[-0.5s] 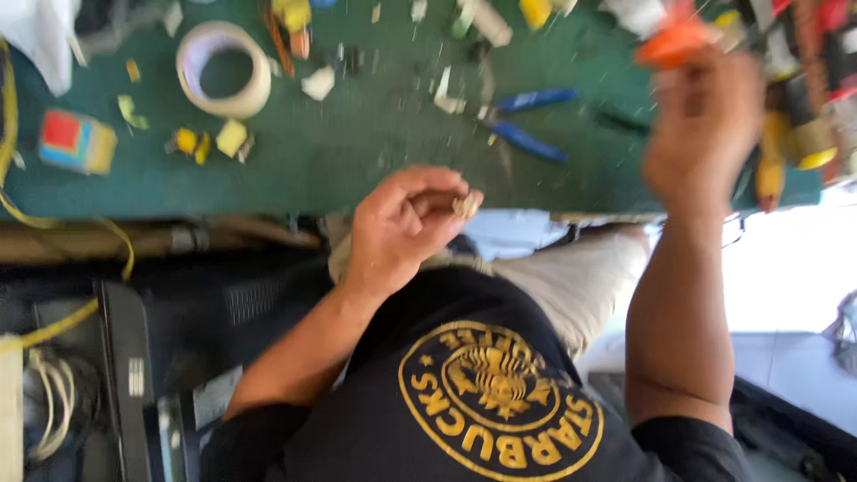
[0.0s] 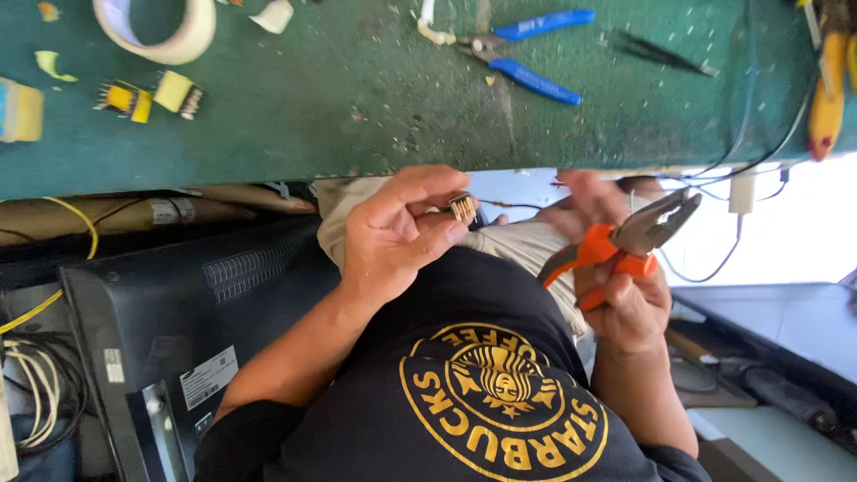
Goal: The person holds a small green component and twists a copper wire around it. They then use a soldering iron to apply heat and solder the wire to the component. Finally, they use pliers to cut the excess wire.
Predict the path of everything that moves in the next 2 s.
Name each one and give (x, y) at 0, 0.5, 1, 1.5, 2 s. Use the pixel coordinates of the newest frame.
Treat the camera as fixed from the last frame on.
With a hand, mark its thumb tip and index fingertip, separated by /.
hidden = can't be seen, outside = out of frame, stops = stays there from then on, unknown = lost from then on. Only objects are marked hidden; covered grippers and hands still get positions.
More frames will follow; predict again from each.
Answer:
small copper-wound component: (462, 209) (463, 237) (466, 242) (466, 245) (460, 240)
orange-handled pliers: (619, 250) (547, 267) (521, 259) (512, 278) (524, 261)
left hand: (462, 229)/(453, 183) (469, 253)/(457, 222) (471, 258)/(460, 230) (463, 253)/(462, 237) (460, 251)/(454, 227)
right hand: (607, 268)/(595, 203) (508, 284)/(527, 270) (497, 272)/(514, 262) (493, 297)/(505, 306) (503, 273)/(522, 265)

